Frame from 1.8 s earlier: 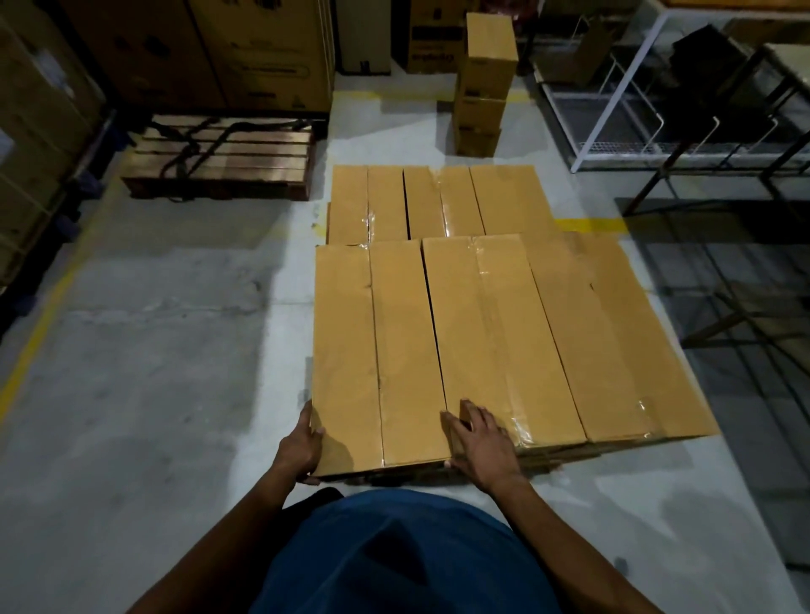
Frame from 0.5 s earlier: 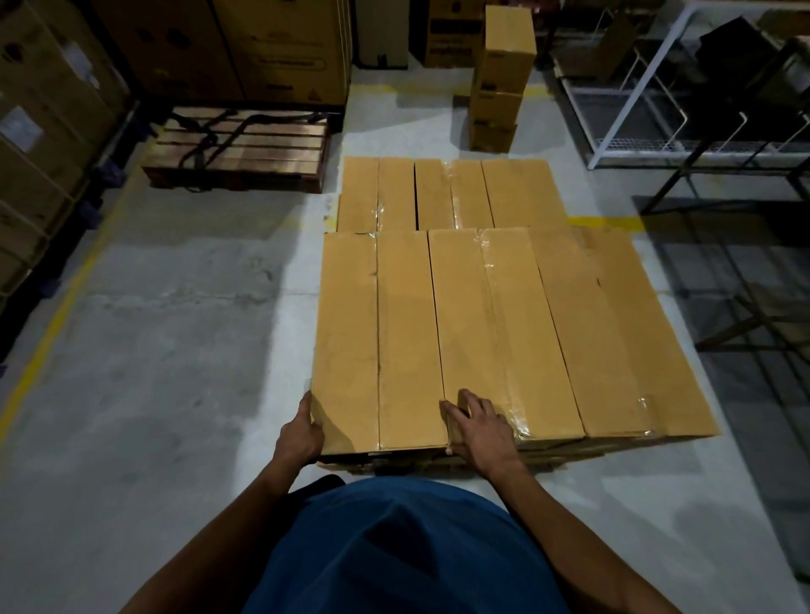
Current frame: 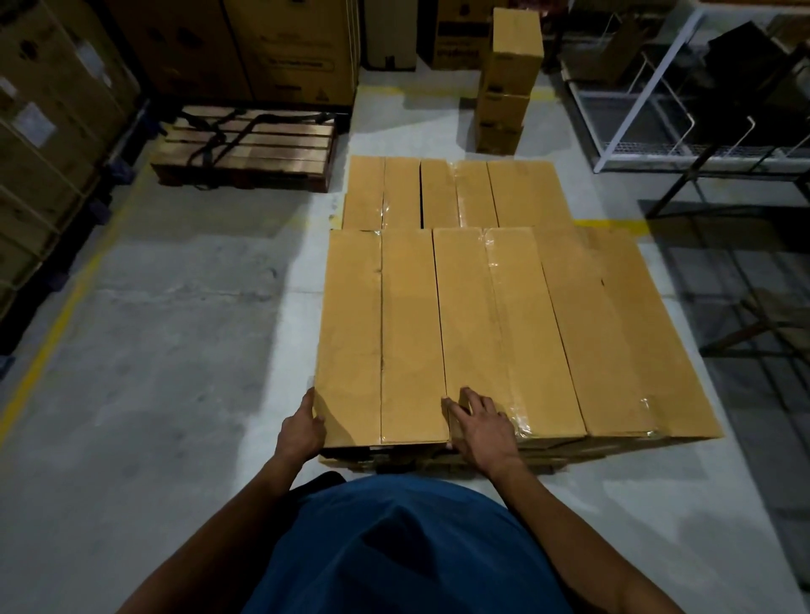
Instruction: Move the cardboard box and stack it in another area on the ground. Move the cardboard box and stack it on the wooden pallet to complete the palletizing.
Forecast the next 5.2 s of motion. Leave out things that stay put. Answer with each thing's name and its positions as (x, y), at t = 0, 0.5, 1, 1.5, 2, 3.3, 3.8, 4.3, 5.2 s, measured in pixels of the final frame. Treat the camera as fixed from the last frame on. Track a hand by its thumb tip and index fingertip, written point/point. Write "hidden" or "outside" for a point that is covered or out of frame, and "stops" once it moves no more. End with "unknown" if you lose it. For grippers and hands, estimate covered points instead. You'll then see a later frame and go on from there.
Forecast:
left hand: (320, 413)/(312, 387) (313, 431)/(304, 393) (322, 443)/(309, 417) (357, 439)/(357, 400) (484, 487)/(491, 443) outside outside outside (759, 167)/(743, 155)
right hand: (447, 448)/(447, 396) (466, 441)/(452, 400) (472, 455)/(463, 412) (483, 480)/(479, 435) (583, 534)/(596, 498) outside outside outside outside

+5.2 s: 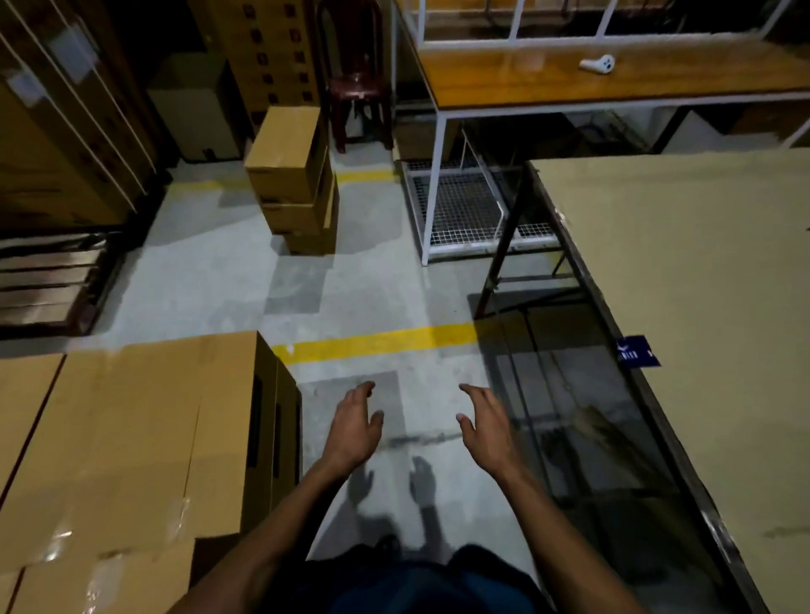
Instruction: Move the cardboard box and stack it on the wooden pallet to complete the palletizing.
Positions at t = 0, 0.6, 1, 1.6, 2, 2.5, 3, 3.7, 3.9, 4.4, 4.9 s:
taped brown cardboard box: (289, 151) (289, 151) (289, 151) (289, 151) (289, 151) (289, 151) (289, 151) (289, 147) (282, 135) (243, 88) (180, 100)
left hand: (378, 413)/(369, 385) (349, 282)/(339, 267) (331, 202)/(319, 200) (281, 135)/(276, 129) (264, 121)/(261, 117) (255, 118)/(252, 118) (253, 120)/(250, 121) (267, 118)/(258, 130) (258, 105)/(250, 119) (217, 63)/(204, 66) (157, 74)/(140, 81)
right hand: (460, 417)/(461, 389) (415, 268)/(412, 251) (378, 195)/(373, 184) (332, 131)/(332, 125) (313, 113)/(314, 112) (307, 107)/(309, 112) (298, 115)/(306, 120) (297, 131)/(308, 134) (292, 114)/(300, 117) (263, 58)/(265, 57) (191, 58)/(187, 60)

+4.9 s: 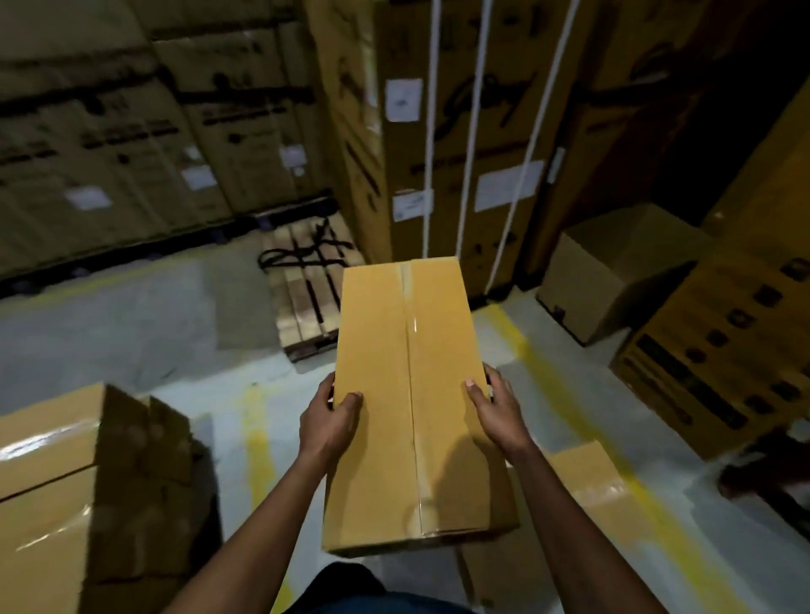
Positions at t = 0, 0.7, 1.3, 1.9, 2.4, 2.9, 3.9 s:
taped brown cardboard box: (411, 392) (155, 432) outside outside outside outside outside
left hand: (355, 392)/(341, 371) (49, 483)/(30, 482) outside outside outside outside outside
right hand: (468, 382)/(476, 365) (178, 375)/(185, 357) outside outside outside outside outside

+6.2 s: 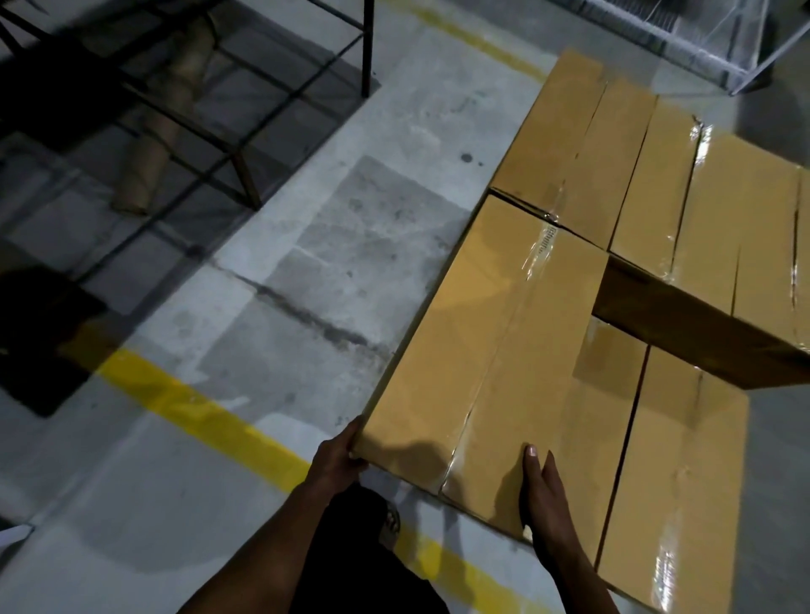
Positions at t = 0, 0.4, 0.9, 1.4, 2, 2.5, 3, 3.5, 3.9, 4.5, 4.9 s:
taped brown cardboard box: (491, 358) (494, 355) (493, 367) (494, 364) (485, 365) (482, 354) (486, 348) (481, 347) (483, 344) stops
left hand: (366, 468)/(366, 419) (350, 433)/(360, 416) (432, 288)/(442, 314) (464, 248)/(475, 259) (453, 268)/(460, 284) (396, 357)/(407, 389) (397, 410)/(390, 420) (381, 409)/(376, 403) unknown
right hand: (533, 442)/(540, 441) (524, 422)/(548, 428) (534, 345)/(569, 361) (532, 341)/(566, 359) (533, 345)/(565, 360) (531, 428)/(543, 438) (522, 495)/(525, 494) (507, 495)/(521, 487) (512, 500)/(529, 483) (521, 485)/(531, 481) (519, 477)/(533, 472)

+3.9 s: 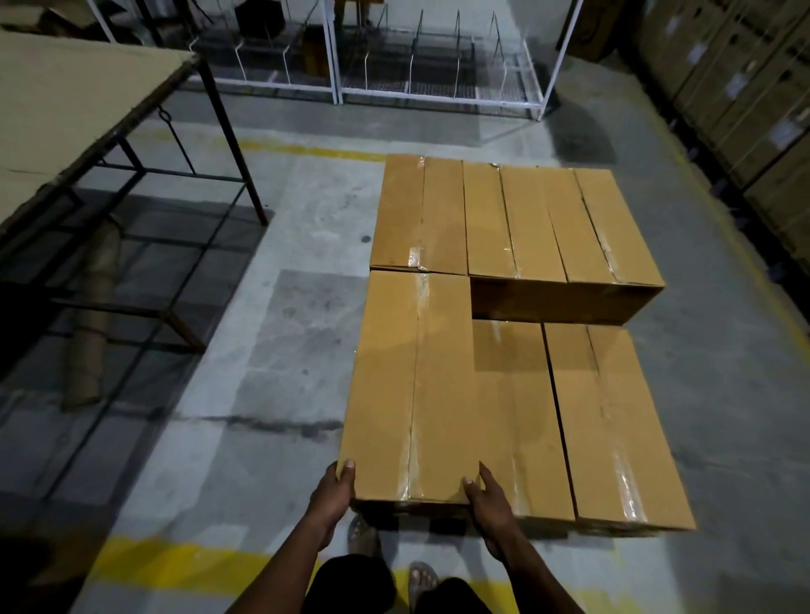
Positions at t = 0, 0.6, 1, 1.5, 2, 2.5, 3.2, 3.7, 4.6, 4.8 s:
taped brown cardboard box: (414, 377) (416, 373) (422, 368) (425, 368) (433, 367) stops
right hand: (465, 478)/(477, 462) (464, 463)/(478, 460) (464, 459)/(481, 453) (465, 461)/(482, 452) (473, 478)/(480, 469) (474, 537)/(471, 526) outside outside outside outside

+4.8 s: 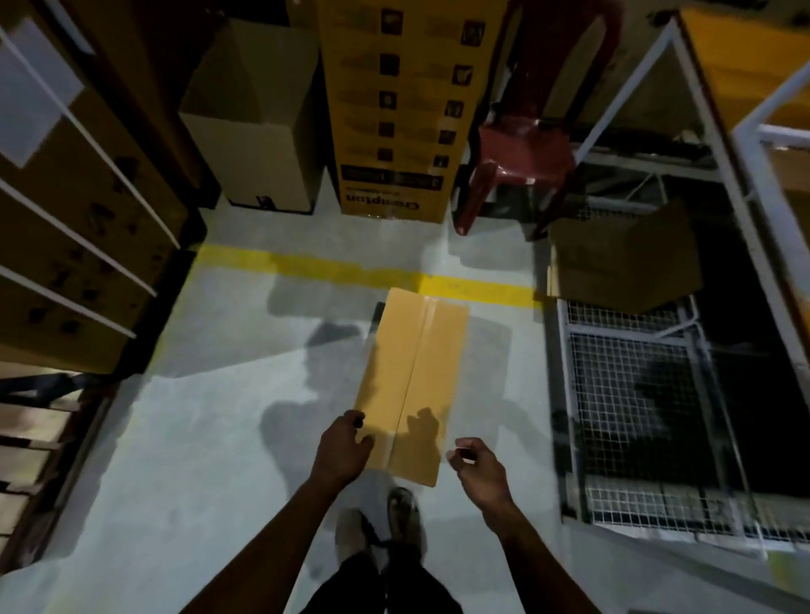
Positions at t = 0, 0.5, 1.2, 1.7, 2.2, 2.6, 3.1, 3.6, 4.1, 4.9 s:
taped brown cardboard box: (411, 382) (410, 378) (407, 386) (387, 387) (261, 425) (43, 547) outside outside outside hidden
left hand: (372, 439)/(362, 418) (378, 414)/(365, 396) (388, 388)/(366, 370) (355, 407)/(320, 374) (205, 488)/(131, 459) outside outside outside unknown
right hand: (449, 457)/(452, 448) (432, 426)/(446, 412) (433, 414)/(451, 395) (439, 414)/(448, 378) (346, 419)/(339, 361) (167, 470)/(145, 416) outside outside outside unknown

